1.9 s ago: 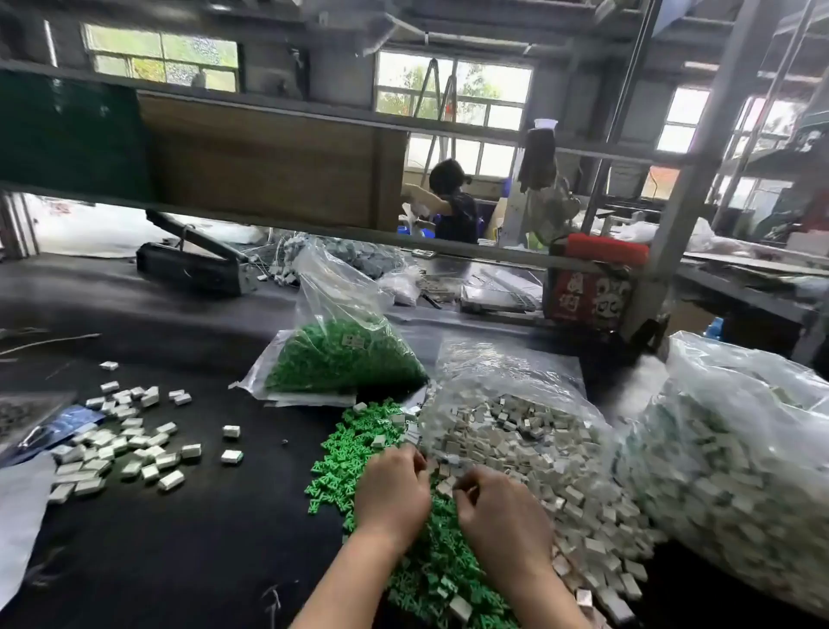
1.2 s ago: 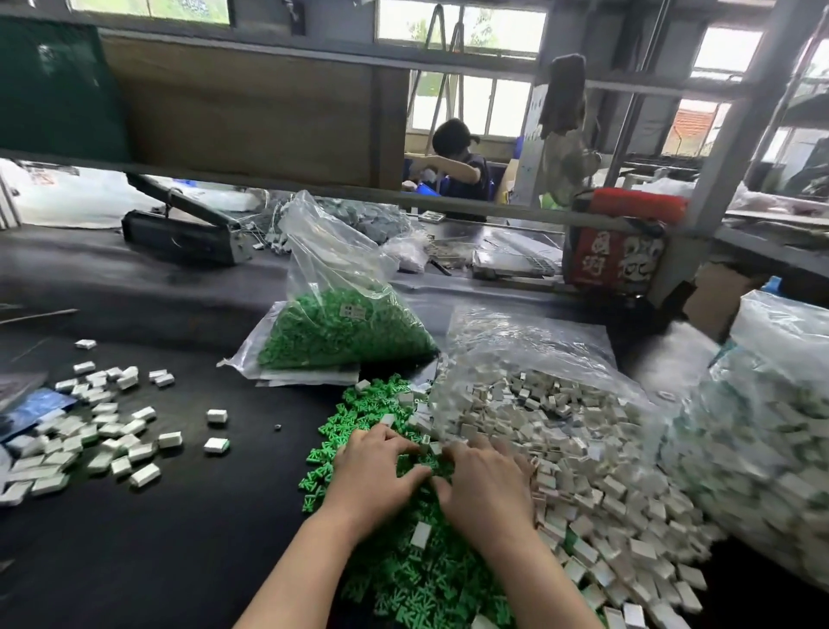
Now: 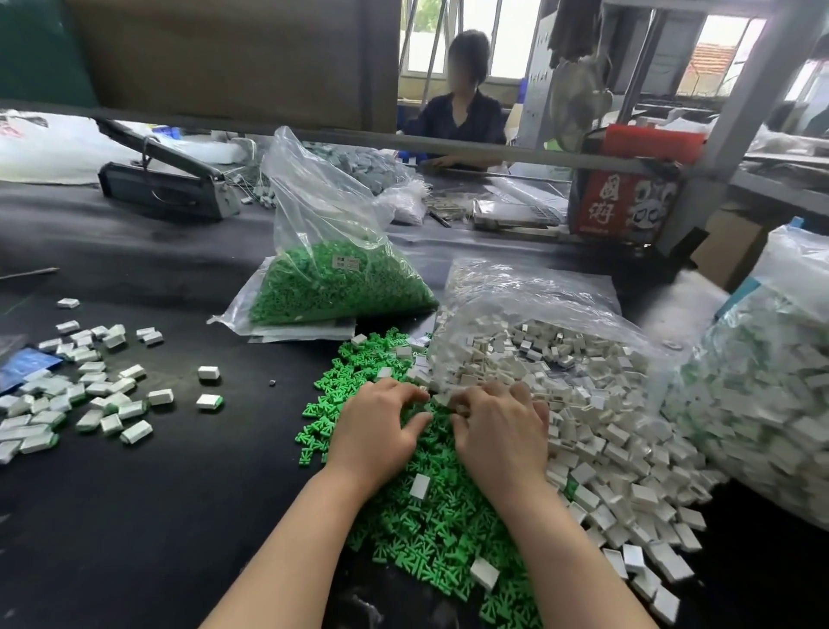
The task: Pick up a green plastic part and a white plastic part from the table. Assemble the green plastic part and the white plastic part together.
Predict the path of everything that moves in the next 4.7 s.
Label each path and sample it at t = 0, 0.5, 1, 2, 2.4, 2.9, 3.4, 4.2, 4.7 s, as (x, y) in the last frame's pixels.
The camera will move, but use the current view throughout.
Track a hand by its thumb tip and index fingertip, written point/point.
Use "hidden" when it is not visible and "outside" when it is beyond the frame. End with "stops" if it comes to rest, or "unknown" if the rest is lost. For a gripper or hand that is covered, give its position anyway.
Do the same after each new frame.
small white plastic housing: hidden hidden hidden hidden (427, 386) (433, 382) (434, 365) (440, 335) (445, 335)
small green plastic clip: hidden hidden hidden hidden hidden (449, 372) (460, 361) (460, 329) (465, 327)
left hand: (431, 407)/(429, 390) (437, 417)/(432, 395) (434, 411)/(422, 376) (396, 355)/(407, 350) (439, 385)/(435, 375) (436, 379)/(431, 380) (436, 362)/(441, 361) (436, 333)/(445, 319) (452, 340)/(450, 326)
right hand: (451, 407)/(458, 392) (446, 408)/(457, 400) (467, 404)/(478, 392) (426, 414)/(419, 412) (452, 381)/(451, 374) (451, 368)/(442, 361) (459, 360)/(459, 355) (461, 338)/(466, 329) (471, 333)/(474, 320)

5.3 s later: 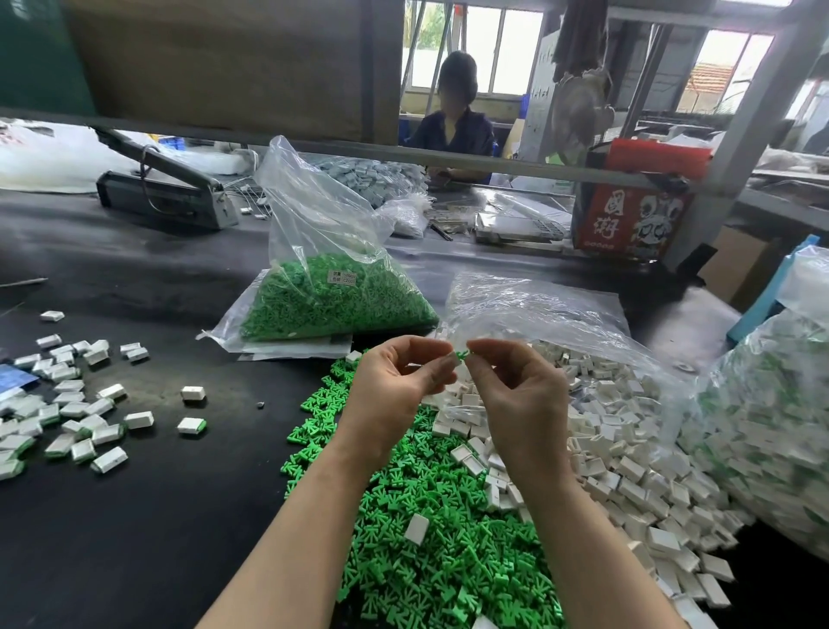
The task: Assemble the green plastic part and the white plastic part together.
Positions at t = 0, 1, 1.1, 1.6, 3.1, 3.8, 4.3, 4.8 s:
small green plastic clip: (461, 354) (457, 359) (455, 360) (455, 361) (452, 370) (449, 371) (446, 360) (446, 351)
left hand: (460, 359)/(454, 352) (444, 365)/(453, 353) (447, 362)/(454, 352) (449, 360)/(452, 347) (446, 369)/(454, 357) (442, 372)/(453, 360) (439, 355)/(438, 346) (440, 352)/(444, 340)
right hand: (467, 359)/(467, 344) (459, 366)/(462, 348) (459, 367)/(456, 355) (459, 362)/(453, 362) (453, 368)/(450, 379) (450, 372)/(447, 379) (451, 370)/(437, 358) (450, 367)/(441, 345)

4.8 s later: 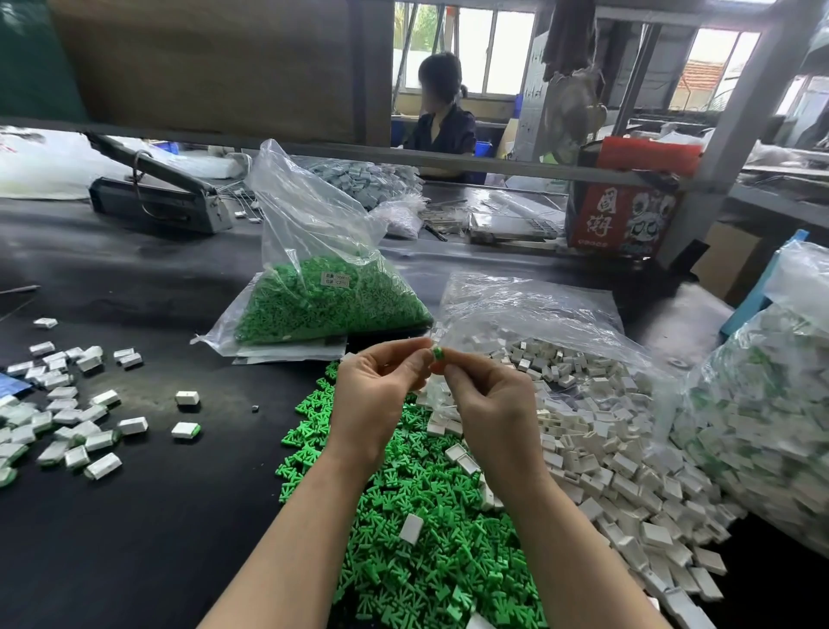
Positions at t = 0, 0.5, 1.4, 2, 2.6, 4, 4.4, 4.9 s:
small green plastic clip: (438, 351) (432, 353) (434, 364) (435, 368) hidden hidden hidden hidden
left hand: (432, 352)/(436, 340) (427, 353)/(435, 343) (434, 368)/(436, 332) (438, 368)/(448, 353) (440, 375)/(439, 354) (439, 382)/(434, 370) stops
right hand: (443, 367)/(433, 346) (442, 363)/(431, 345) (438, 368)/(422, 355) (436, 371)/(423, 372) (437, 367)/(417, 380) (442, 366)/(428, 406) (446, 367)/(440, 413) (444, 367)/(442, 417)

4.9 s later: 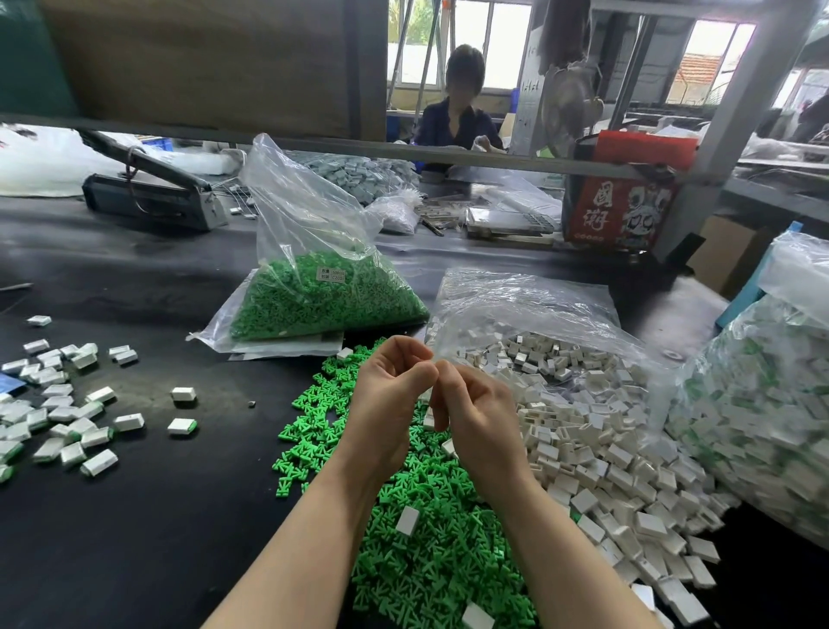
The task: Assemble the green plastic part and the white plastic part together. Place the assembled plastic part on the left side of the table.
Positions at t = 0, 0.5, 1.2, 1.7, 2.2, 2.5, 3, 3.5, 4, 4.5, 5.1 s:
small white plastic housing: hidden hidden hidden hidden hidden hidden hidden (428, 359) (441, 353) (397, 340) (285, 383)
small green plastic clip: hidden hidden hidden hidden hidden hidden hidden (433, 363) (448, 348) (404, 337) (294, 379)
left hand: (437, 377)/(430, 363) (436, 379)/(429, 363) (435, 378)/(428, 365) (436, 379)/(427, 367) (434, 376)/(427, 367) (435, 377)/(428, 367) (436, 379)/(427, 367) (429, 364)/(431, 347) (434, 358)/(429, 343) (398, 345)/(382, 334) (189, 398)/(193, 403)
right hand: (440, 361)/(438, 410) (439, 361)/(439, 411) (438, 362)/(441, 415) (438, 364)/(438, 415) (436, 365)/(438, 418) (436, 367)/(440, 420) (436, 364)/(429, 416) (442, 365)/(422, 396) (443, 360)/(425, 391) (446, 361)/(435, 397) (426, 391)/(433, 417)

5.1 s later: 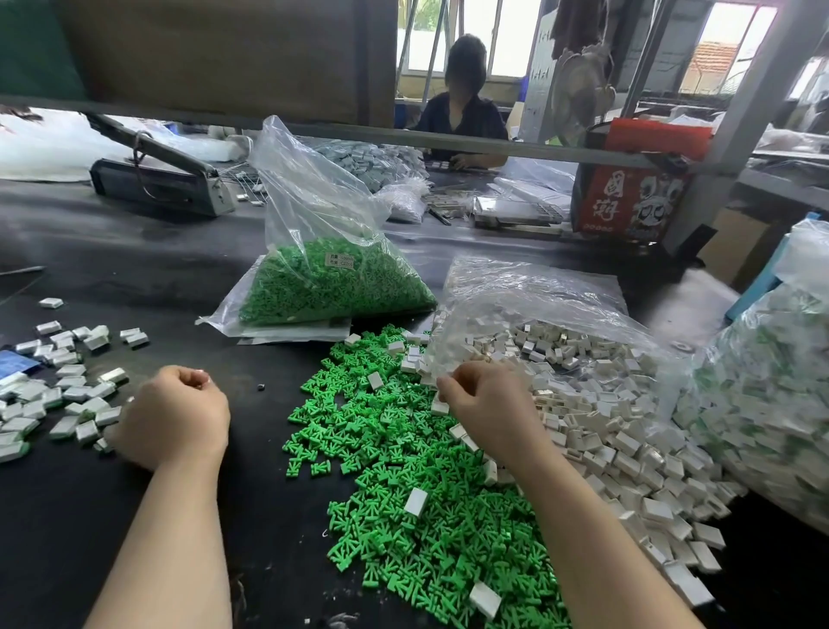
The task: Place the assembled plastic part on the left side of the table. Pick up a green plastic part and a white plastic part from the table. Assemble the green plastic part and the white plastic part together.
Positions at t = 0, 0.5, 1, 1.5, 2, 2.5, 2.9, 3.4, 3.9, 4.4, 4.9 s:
small white plastic housing: (297, 364) (219, 393) stops
small green plastic clip: (309, 360) (230, 389) stops
small white plastic housing: (376, 380) (376, 380) (376, 380) (394, 390) (424, 367) (415, 344) (430, 339) (436, 325) (445, 328) (449, 329) (454, 331)
small green plastic clip: hidden hidden hidden hidden hidden (446, 341) (447, 337) (461, 332) (447, 328) (447, 330) (449, 334)
left hand: (200, 380)/(203, 385) (429, 394)/(401, 362) (395, 414)/(403, 375) (404, 389)/(400, 381) (427, 379)/(418, 354) (434, 356)/(421, 342) (447, 351)/(429, 342) (425, 329)/(439, 323) (426, 330)/(442, 326) (437, 337)/(444, 324) (445, 340)/(444, 324)
right hand: (435, 376)/(441, 402) (442, 390)/(454, 378) (408, 430)/(404, 409) (418, 424)/(421, 415) (441, 412)/(437, 415) (453, 344)/(452, 330) (449, 344)/(446, 332) (463, 337)/(460, 334) (450, 335)/(457, 326) stops

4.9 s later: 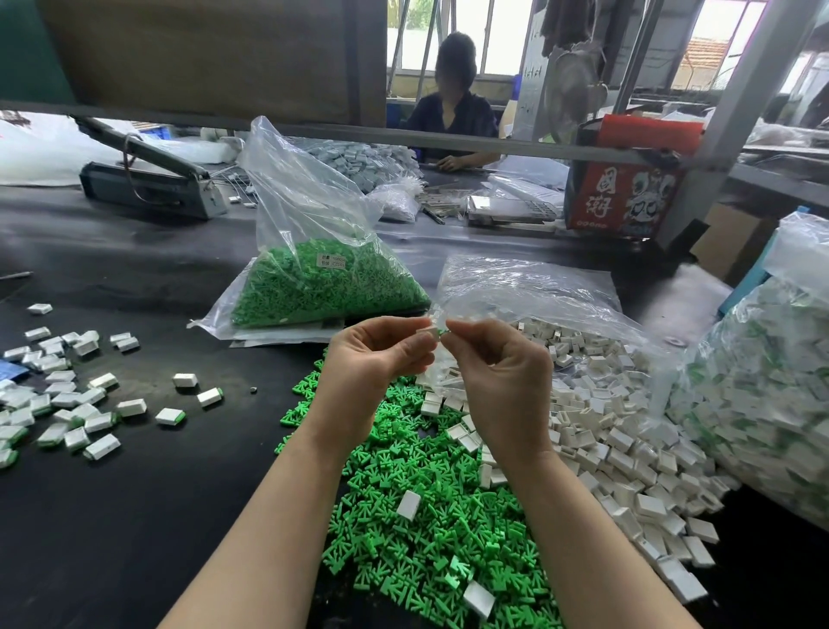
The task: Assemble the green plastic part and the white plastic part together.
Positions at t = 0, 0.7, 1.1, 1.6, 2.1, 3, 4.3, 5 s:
small white plastic housing: (429, 331) (427, 339) (427, 345) (432, 344) (432, 351) (435, 353) (436, 326) (448, 324)
small green plastic clip: (440, 333) (437, 340) (436, 347) (440, 344) (440, 351) (442, 353) (444, 328) (453, 330)
left hand: (435, 339)/(434, 323) (431, 344)/(434, 331) (429, 355)/(430, 339) (432, 352)/(436, 338) (433, 360)/(436, 346) (435, 363)/(438, 349) (445, 333)/(445, 317) (449, 330)/(460, 318)
right hand: (445, 336)/(448, 321) (439, 342)/(436, 372) (435, 351)/(447, 384) (435, 348)/(444, 382) (432, 359)/(447, 390) (438, 358)/(451, 396) (450, 318)/(414, 343) (457, 336)/(429, 339)

